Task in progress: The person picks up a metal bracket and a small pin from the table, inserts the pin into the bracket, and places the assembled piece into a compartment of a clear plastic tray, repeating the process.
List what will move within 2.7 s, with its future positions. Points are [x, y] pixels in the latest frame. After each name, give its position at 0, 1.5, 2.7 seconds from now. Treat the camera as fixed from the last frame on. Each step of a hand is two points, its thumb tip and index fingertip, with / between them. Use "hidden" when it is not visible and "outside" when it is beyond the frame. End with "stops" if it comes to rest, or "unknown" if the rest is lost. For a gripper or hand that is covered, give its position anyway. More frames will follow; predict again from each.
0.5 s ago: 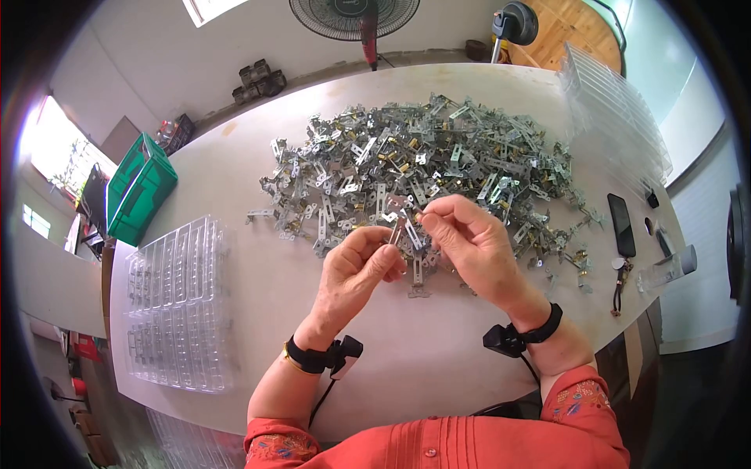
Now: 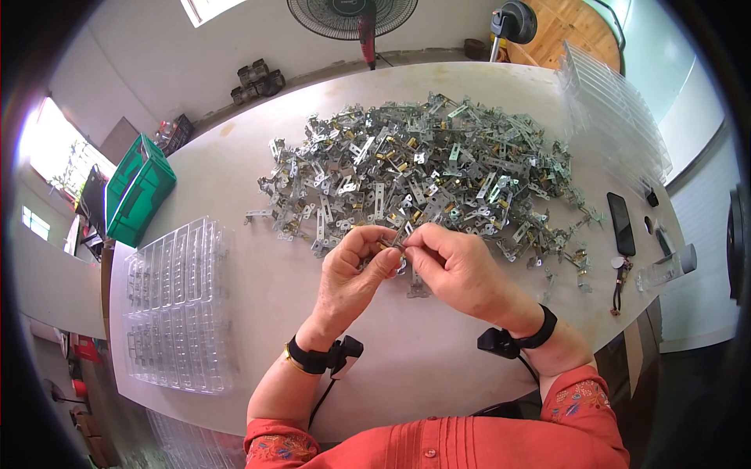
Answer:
slotted metal bracket: [398, 238] [407, 233] [138, 285]
small metal pin: [397, 245] [426, 205] [369, 343]
left hand: [394, 252]/[392, 235] [399, 257]/[388, 241] [137, 267]/[134, 266]
right hand: [415, 250]/[414, 248] [436, 213]/[429, 211] [380, 342]/[380, 342]

